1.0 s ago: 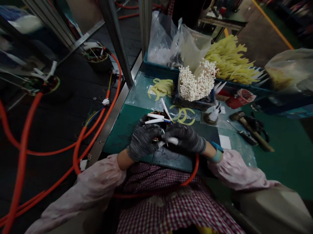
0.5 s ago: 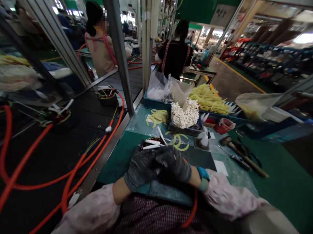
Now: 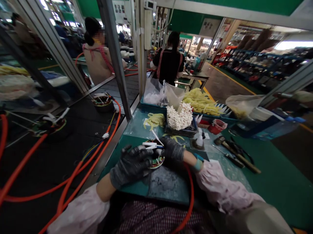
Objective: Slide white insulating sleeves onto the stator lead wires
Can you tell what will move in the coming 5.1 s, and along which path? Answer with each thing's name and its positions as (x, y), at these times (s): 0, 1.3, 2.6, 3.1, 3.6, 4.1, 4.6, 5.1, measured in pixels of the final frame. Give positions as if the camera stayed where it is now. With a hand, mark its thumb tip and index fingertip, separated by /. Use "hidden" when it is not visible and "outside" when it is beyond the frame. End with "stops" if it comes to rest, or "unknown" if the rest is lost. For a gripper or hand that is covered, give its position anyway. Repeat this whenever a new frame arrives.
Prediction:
thin white tie strip: hidden hidden (177, 162) (166, 179) (159, 174) (158, 170) (153, 171) (156, 158)
left hand: (152, 168)/(155, 162) (160, 169)/(156, 161) (157, 171)/(155, 164) (155, 171)/(155, 163) (154, 170)/(156, 165) (155, 170)/(157, 164) (151, 167)/(155, 165) (151, 166)/(151, 167)
right hand: (155, 152)/(153, 147) (171, 125)/(171, 119) (186, 157)/(187, 160) (182, 195)/(169, 192) (152, 158)/(156, 160) (156, 161)/(156, 160) (155, 177)/(154, 176) (161, 146)/(159, 145)

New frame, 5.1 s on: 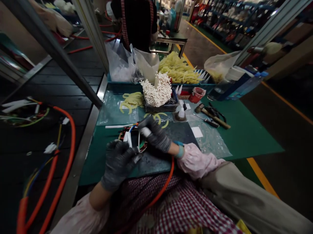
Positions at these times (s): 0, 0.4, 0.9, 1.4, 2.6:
copper-wound stator with orange cable: (134, 140) (135, 141) (136, 140) (145, 154) (161, 144)
small white glue bottle: (181, 112) (182, 112) (164, 149) (156, 166) (176, 143)
thin white tie strip: (138, 143) (142, 152) (147, 165) (153, 181) (165, 165)
left hand: (136, 151)/(136, 152) (128, 140)/(128, 134) (136, 131)/(133, 129) (140, 158)/(137, 145) (164, 133)/(162, 131)
right hand: (141, 129)/(138, 129) (182, 112)/(184, 110) (162, 147)/(161, 143) (152, 171)/(152, 159) (167, 147)/(170, 142)

